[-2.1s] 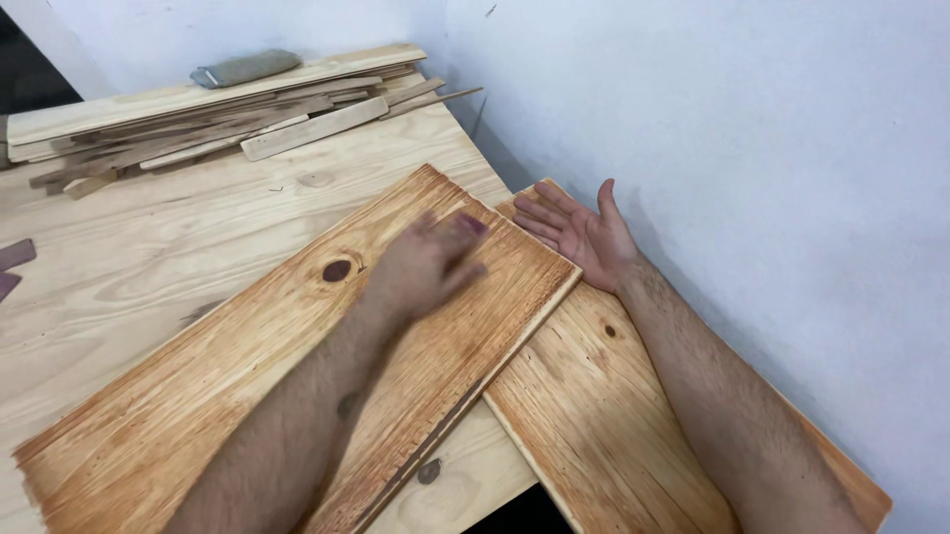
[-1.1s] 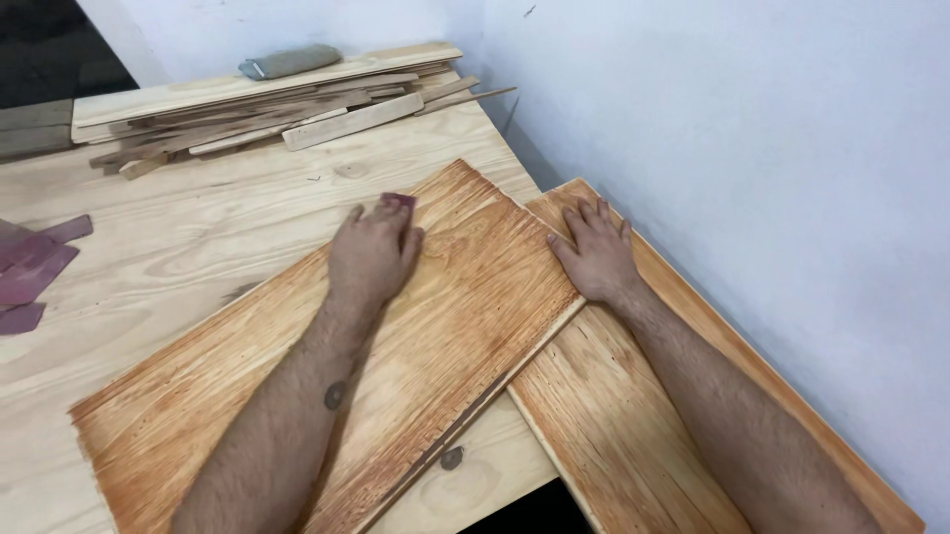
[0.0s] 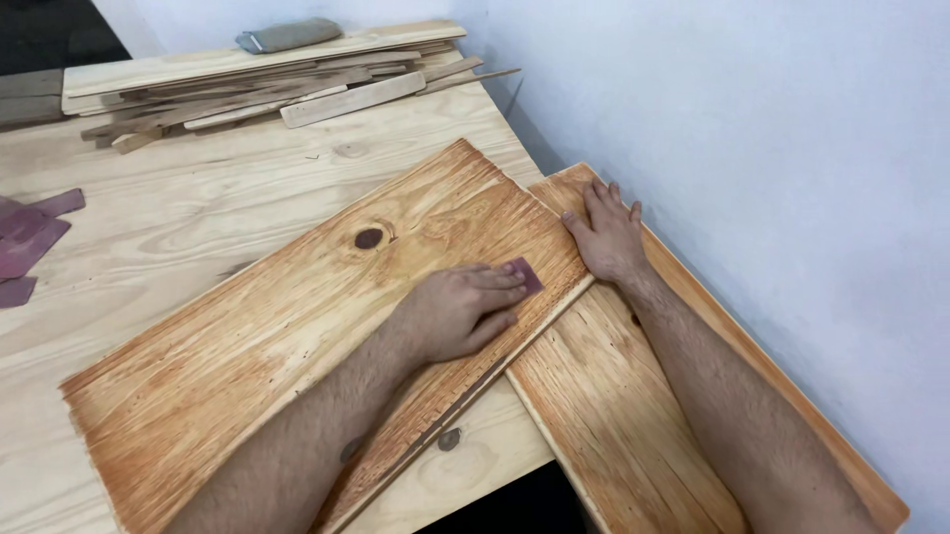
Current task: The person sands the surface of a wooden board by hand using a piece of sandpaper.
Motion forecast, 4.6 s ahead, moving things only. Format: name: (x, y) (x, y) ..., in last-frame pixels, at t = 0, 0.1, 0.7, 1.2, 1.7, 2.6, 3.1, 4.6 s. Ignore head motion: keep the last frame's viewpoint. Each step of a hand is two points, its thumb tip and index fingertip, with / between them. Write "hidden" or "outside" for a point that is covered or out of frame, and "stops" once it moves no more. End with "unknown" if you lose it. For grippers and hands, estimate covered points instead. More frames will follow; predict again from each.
small purple sandpaper piece: (522, 277) (490, 235) (544, 275) (525, 258) (519, 299) (429, 244) (374, 207) (369, 254)
stained wooden board with two large knots: (338, 338) (339, 336) (341, 337) (339, 337) (341, 336) (353, 337) stops
left hand: (508, 299)/(514, 279) (497, 283)/(500, 257) (556, 324)/(543, 279) (540, 302)/(541, 276) (531, 368)/(525, 310) (462, 300)/(446, 262) (427, 245)/(400, 216) (428, 292)/(400, 271)

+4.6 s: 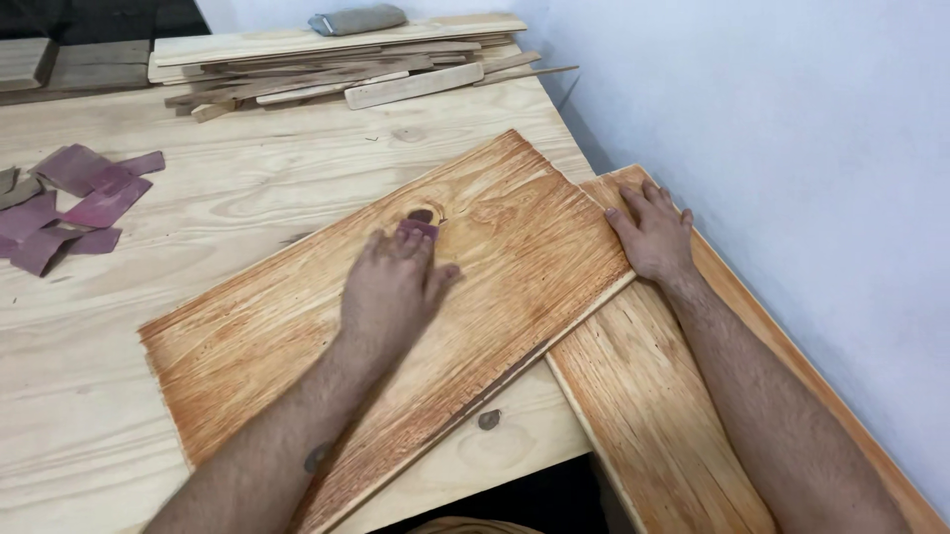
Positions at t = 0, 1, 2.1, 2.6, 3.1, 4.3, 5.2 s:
small purple sandpaper piece: (417, 233) (516, 347) (330, 246) (373, 297) (400, 337) (256, 266) (483, 343)
stained wooden board with two large knots: (398, 311) (402, 313) (399, 317) (395, 316) (396, 316) (412, 307) (448, 270)
left hand: (471, 275)/(444, 252) (505, 379)/(509, 354) (360, 277)/(359, 268) (406, 355)/(404, 325) (406, 392)/(408, 358) (318, 317)/(284, 262) (493, 449)/(480, 342)
right hand: (608, 208)/(623, 192) (610, 209)/(624, 194) (586, 229)/(598, 189) (562, 244)/(577, 195) (562, 242)/(577, 194) (566, 231)/(575, 187) (540, 240)/(541, 195)

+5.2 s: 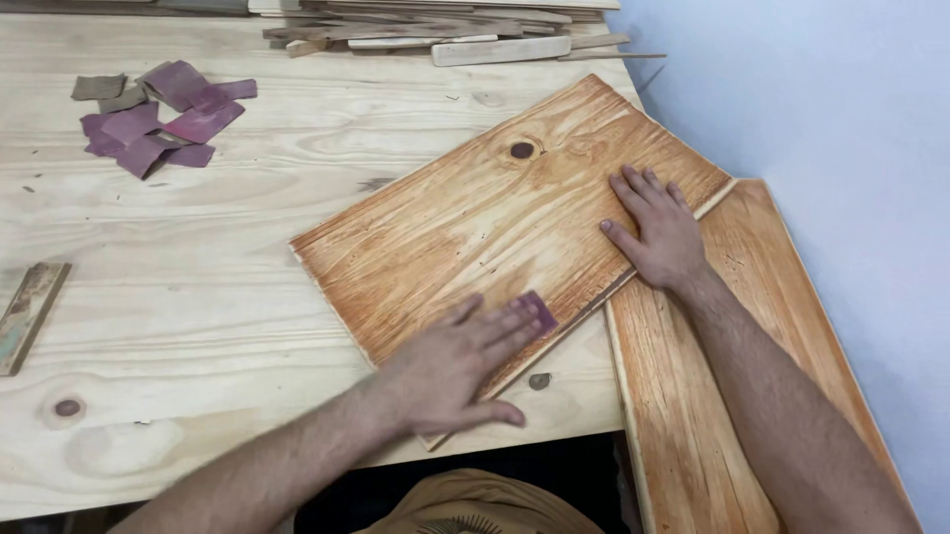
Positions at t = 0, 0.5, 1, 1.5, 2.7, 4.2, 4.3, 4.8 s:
small purple sandpaper piece: (534, 313) (476, 264) (393, 214) (377, 210) (402, 314) (345, 226) (431, 278) (472, 322)
left hand: (529, 413)/(529, 312) (510, 349)/(488, 278) (442, 280)/(411, 227) (431, 264)/(391, 221) (432, 385)/(424, 332) (399, 257)/(372, 249) (465, 315)/(425, 290) (529, 385)/(470, 332)

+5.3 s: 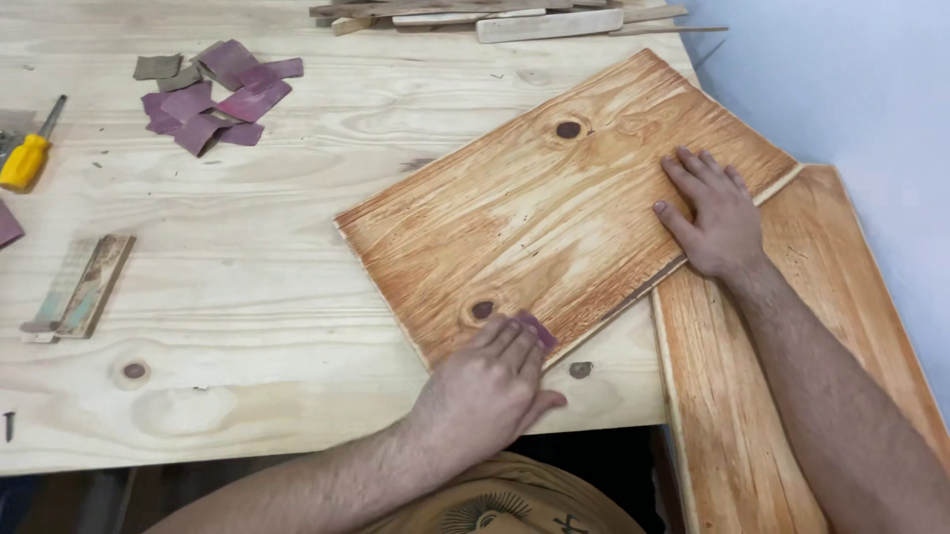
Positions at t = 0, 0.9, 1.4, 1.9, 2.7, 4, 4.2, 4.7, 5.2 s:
small purple sandpaper piece: (534, 332) (496, 326) (496, 326) (496, 326) (442, 354) (614, 199) (593, 218) (612, 216) (605, 219)
stained wooden board with two large knots: (555, 221) (498, 220) (475, 228) (418, 264) (424, 262) (406, 270) (412, 274) stops
long stained wooden board with small knots: (805, 371) (790, 384) (791, 375) (781, 356) stops
left hand: (557, 389)/(523, 338) (482, 257)/(472, 220) (460, 190)/(424, 141) (403, 221)/(368, 174) (417, 150)/(399, 139) (439, 173)/(402, 132) (449, 175)/(411, 134) stops
right hand: (651, 208)/(657, 164) (745, 263)/(776, 228) (725, 286)/(768, 224) (693, 292)/(714, 233) (462, 476)/(438, 356) (562, 284)/(591, 208) (542, 309)/(585, 224) (554, 302)/(600, 219) (549, 304)/(586, 224)

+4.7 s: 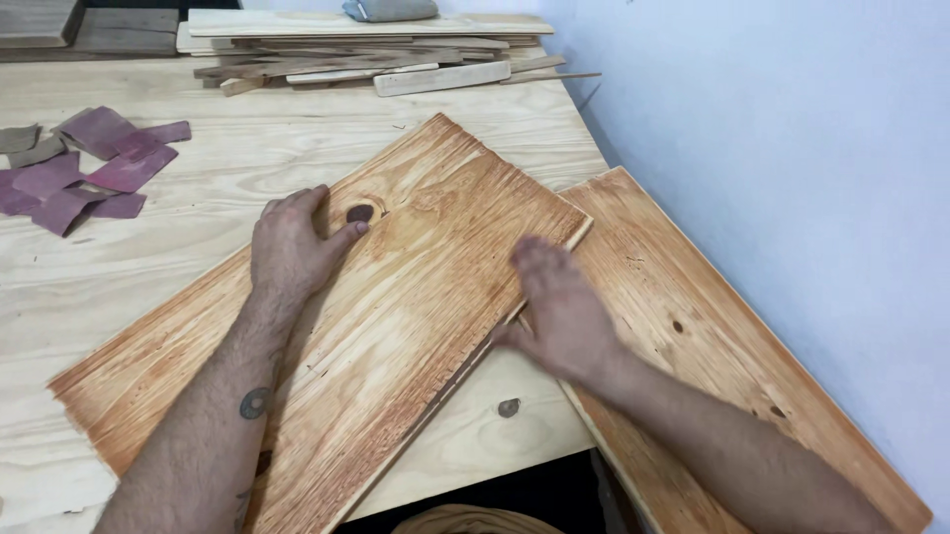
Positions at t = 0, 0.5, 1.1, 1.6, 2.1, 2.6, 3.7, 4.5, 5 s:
small purple sandpaper piece: (527, 251) (521, 254) (466, 298) (477, 293) (443, 337) (418, 393) (468, 338) (348, 449) (340, 484)
stained wooden board with two large knots: (338, 329) (341, 330) (342, 329) (338, 331) (345, 333) (352, 329) (357, 332) (374, 320) (366, 324)
right hand: (485, 339)/(519, 253) (481, 342)/(507, 258) (463, 405)/(465, 299) (464, 407)/(476, 296) (444, 451)/(443, 330) outside/(424, 381) (461, 488)/(454, 357) outside/(370, 447) outside/(363, 470)

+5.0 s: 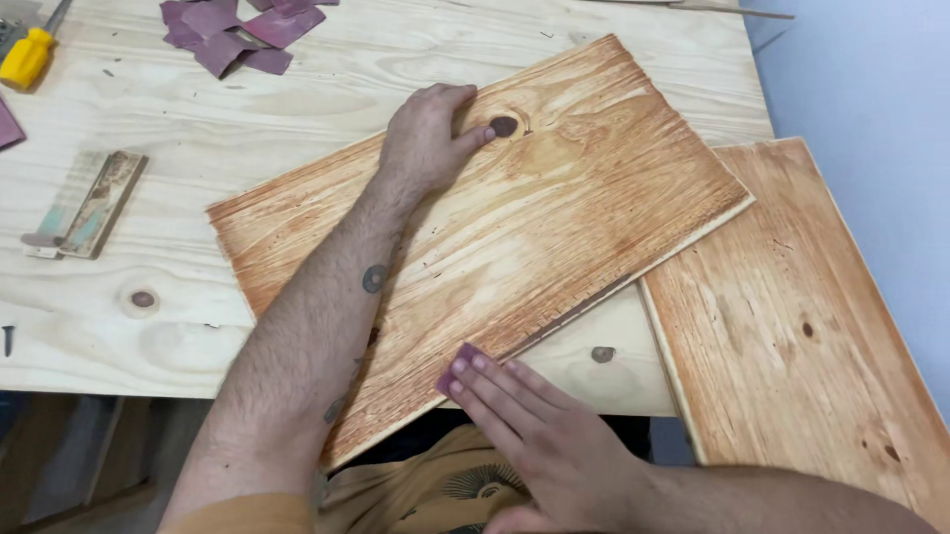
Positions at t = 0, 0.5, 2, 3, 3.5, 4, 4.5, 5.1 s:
small purple sandpaper piece: (463, 371) (607, 264) (588, 258) (402, 166) (543, 141) (594, 84) (495, 189) (488, 244)
stained wooden board with two large knots: (469, 234) (458, 238) (452, 246) (476, 239) stops
left hand: (495, 130)/(475, 92) (494, 131)/(474, 90) (498, 142)/(485, 100) (374, 62)/(398, 44) (422, 88)/(439, 87) (426, 93)/(439, 94) (428, 93)/(443, 95) (449, 110)/(449, 114)
right hand: (482, 526)/(460, 366) (551, 379)/(587, 264) (537, 365)/(588, 255) (370, 285)/(392, 181) (492, 237)/(528, 149) (533, 159)/(566, 91) (502, 301)/(476, 200) (515, 356)/(473, 256)

